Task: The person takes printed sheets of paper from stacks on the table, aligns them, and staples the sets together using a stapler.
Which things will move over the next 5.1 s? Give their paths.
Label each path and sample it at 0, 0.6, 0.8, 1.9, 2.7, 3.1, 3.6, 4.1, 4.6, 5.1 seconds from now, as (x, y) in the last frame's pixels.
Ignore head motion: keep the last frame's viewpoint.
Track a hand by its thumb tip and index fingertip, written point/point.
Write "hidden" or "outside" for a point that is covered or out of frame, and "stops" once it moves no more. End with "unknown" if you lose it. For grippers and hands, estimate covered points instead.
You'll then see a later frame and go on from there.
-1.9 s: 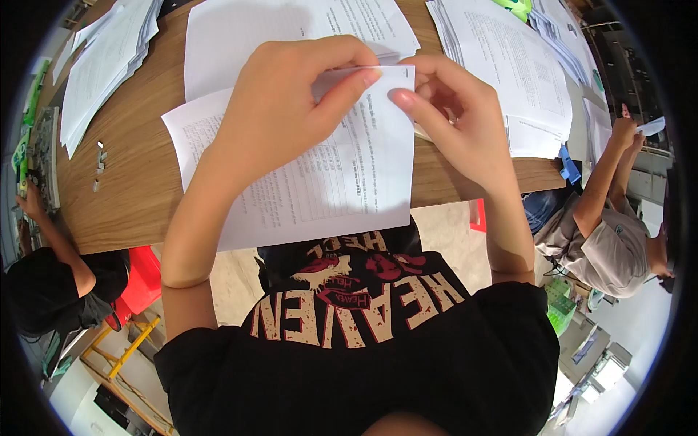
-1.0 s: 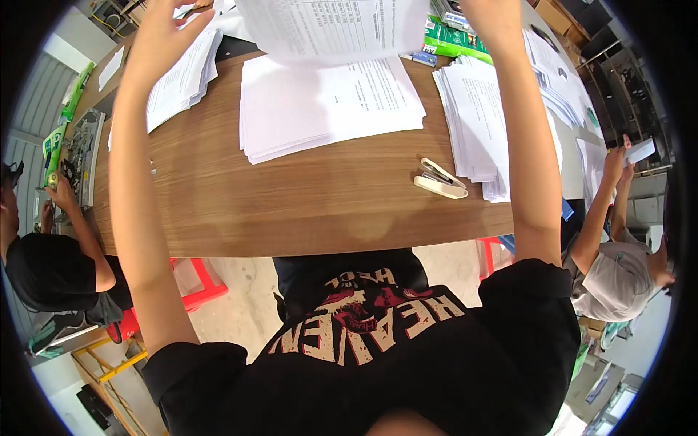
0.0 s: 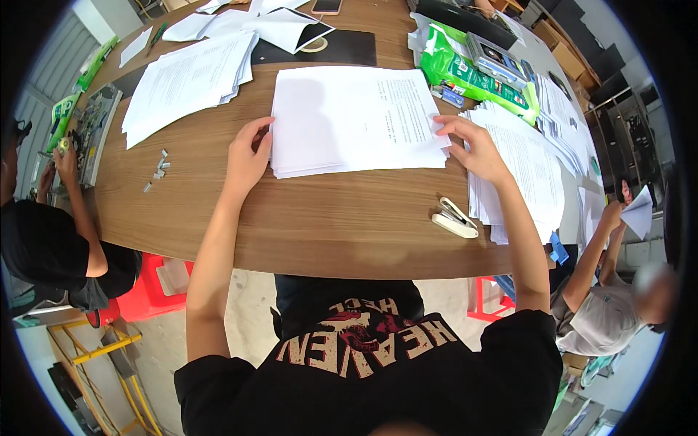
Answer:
printed paper set: (354, 119) (376, 120) stops
printed paper set: (521, 163) (521, 163) (521, 163) (526, 174) (588, 193) (423, 182) (383, 191) (393, 175) (374, 177) (356, 212)
left hand: (268, 136)/(271, 121) (283, 129)/(291, 125) (358, 130)/(357, 138) (430, 194)/(414, 208) (506, 178)/(501, 139) (293, 184)/(290, 160) (244, 219)/(233, 198) (288, 239)/(285, 221) (291, 228)/(290, 216) (230, 195)/(213, 172)
right hand: (452, 146)/(444, 135) (560, 210)/(560, 200) (578, 202)/(577, 195) (535, 157)/(530, 134) (593, 156)/(601, 121) (526, 218)/(513, 150) (462, 220)/(465, 203) (435, 222)/(436, 207) (430, 232)/(426, 225) (416, 246)/(412, 237)

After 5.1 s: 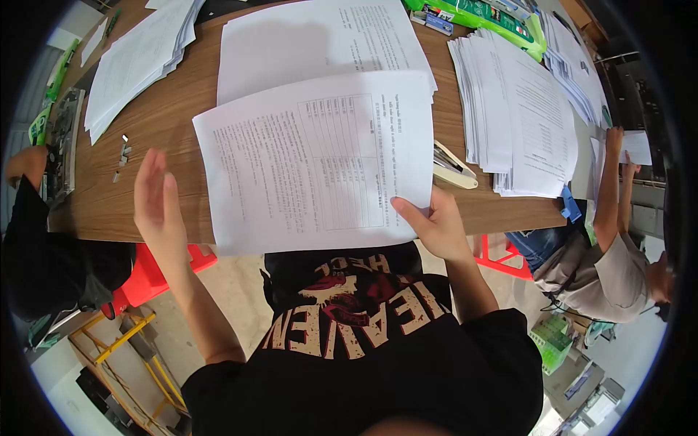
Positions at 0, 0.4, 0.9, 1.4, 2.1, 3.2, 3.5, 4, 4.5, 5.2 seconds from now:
printed paper set: (318, 166) (330, 176) (337, 172) (335, 175) (342, 173) (343, 165) (345, 167) (334, 167) (347, 173) (353, 167)
left hand: (169, 175)/(150, 153) (390, 86)/(395, 79) (394, 89)/(390, 91) (404, 100)/(402, 96) (404, 101)/(402, 100) (402, 96)/(407, 89) (401, 105)/(404, 100) (111, 86)/(123, 65) (402, 101)/(401, 93) (403, 105)/(403, 97)
right hand: (397, 203)/(393, 191) (395, 207)/(392, 194) (397, 169)/(432, 96) (402, 153)/(445, 89) (433, 122)/(430, 105) (421, 121)/(423, 106) (433, 102)/(427, 98) (427, 97)/(423, 96) (433, 102)/(426, 95) (429, 109)/(428, 103)

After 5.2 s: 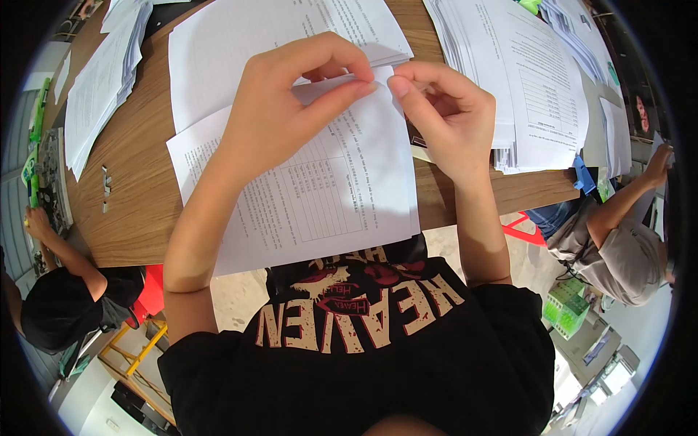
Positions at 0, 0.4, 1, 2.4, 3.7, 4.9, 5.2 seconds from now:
printed paper set: (305, 180) (304, 180) (308, 183) (307, 182) (302, 210) (301, 203) (306, 190)
cream stapler: (420, 147) (420, 147) (420, 147) (420, 147) (452, 128) (431, 130) (432, 150)
left hand: (357, 89)/(355, 79) (362, 92)/(362, 68) (364, 97)/(358, 79) (364, 82)/(367, 71) (371, 98)/(384, 94) (359, 96)/(365, 90) (343, 67)/(343, 56)
right hand: (394, 88)/(393, 80) (390, 92)/(389, 83) (395, 96)/(384, 88) (402, 88)/(397, 78) (449, 151)/(459, 87) (419, 140)/(432, 105) (381, 174)/(389, 87)

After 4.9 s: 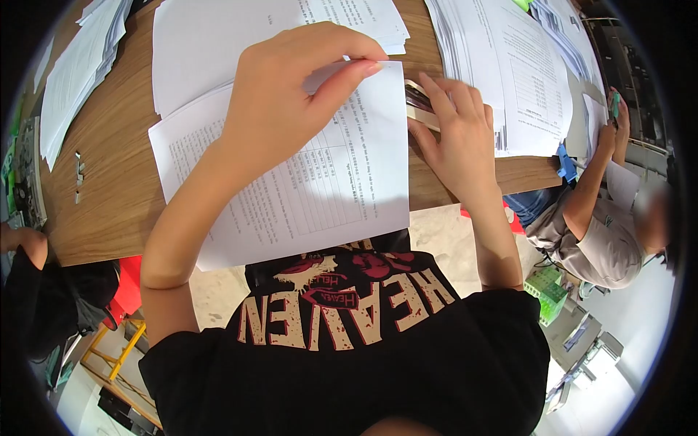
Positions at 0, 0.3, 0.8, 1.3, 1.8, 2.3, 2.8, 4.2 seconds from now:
printed paper set: (297, 174) (306, 158) (230, 39) (232, 55) (131, 99) (240, 52) (225, 23) (275, 112)
cream stapler: (425, 109) (431, 126) stops
left hand: (365, 63)/(372, 58) (356, 30)/(356, 19) unknown
right hand: (413, 118)/(427, 85) (384, 144)/(395, 58) (415, 94)/(404, 45) (465, 5)/outside (404, 133)/(542, 34) (336, 157)/(327, 130) (330, 150)/(320, 135) (399, 120)/(398, 88)

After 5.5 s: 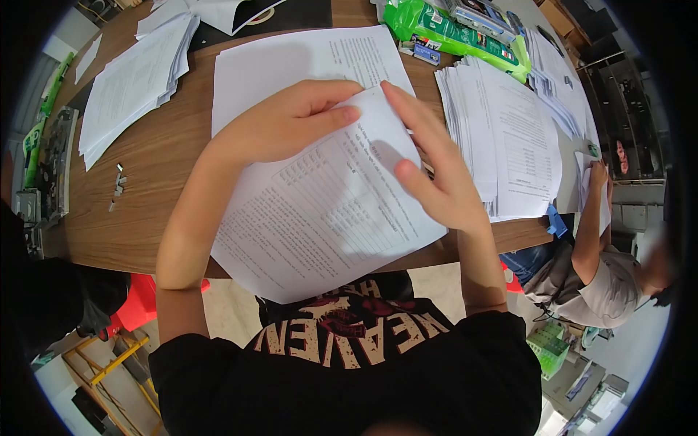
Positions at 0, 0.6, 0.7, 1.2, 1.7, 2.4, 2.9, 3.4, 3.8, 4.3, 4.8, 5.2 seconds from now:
printed paper set: (325, 196) (331, 204) (333, 203) (332, 181) (332, 174) (322, 181) (305, 221) (258, 215) (236, 232) (323, 215) (344, 198) (348, 198)
left hand: (358, 114)/(364, 116) (370, 117)/(369, 124) (370, 113)/(367, 121) (331, 70)/(331, 76) (201, 75)/(223, 65) (160, 183)/(167, 131) (170, 206)/(190, 174) (132, 167)/(172, 111) (222, 165)/(241, 141) (367, 176)/(351, 160) (365, 137)/(361, 148) (372, 142)/(367, 152)
right hand: (391, 164)/(391, 95) (400, 121)/(398, 117) (400, 121)/(397, 115) (460, 117)/(423, 107) (444, 129)/(425, 105) (544, 124)/(521, 47) (541, 199)/(563, 93) (570, 225)/(521, 78) (414, 266)/(385, 230) (390, 145)/(389, 139) (405, 133)/(399, 131) (419, 131)/(401, 130)

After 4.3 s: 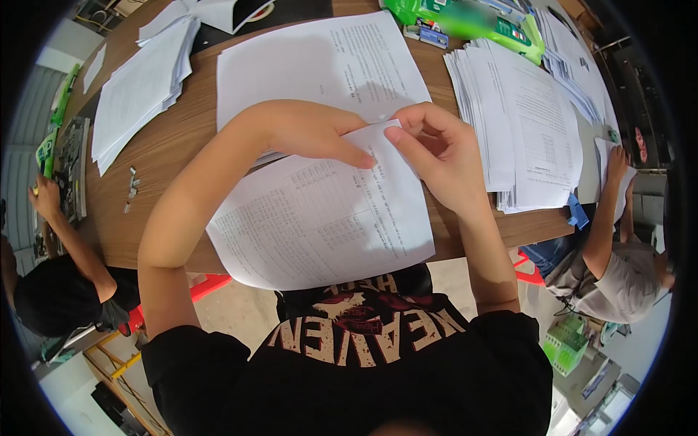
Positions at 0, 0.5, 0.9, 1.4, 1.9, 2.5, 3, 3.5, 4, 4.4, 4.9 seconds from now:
printed paper set: (327, 209) (347, 191) (351, 192) (354, 191) (361, 191) (361, 185) (352, 187) (346, 190) (347, 201) stops
left hand: (372, 167)/(357, 151) (368, 127)/(366, 138) (374, 132)/(371, 143) (375, 129)/(374, 135) (387, 117)/(392, 112) (384, 113)/(384, 113) (381, 115)/(384, 114) (379, 123)/(381, 120) (388, 140)/(390, 135) stops
right hand: (393, 134)/(393, 127) (409, 121)/(404, 119) (424, 117)/(405, 118) (419, 123)/(417, 113) (421, 126)/(420, 115) (404, 148)/(427, 101) (415, 148)/(418, 105) (417, 137)/(413, 111) (416, 138)/(419, 126) stops

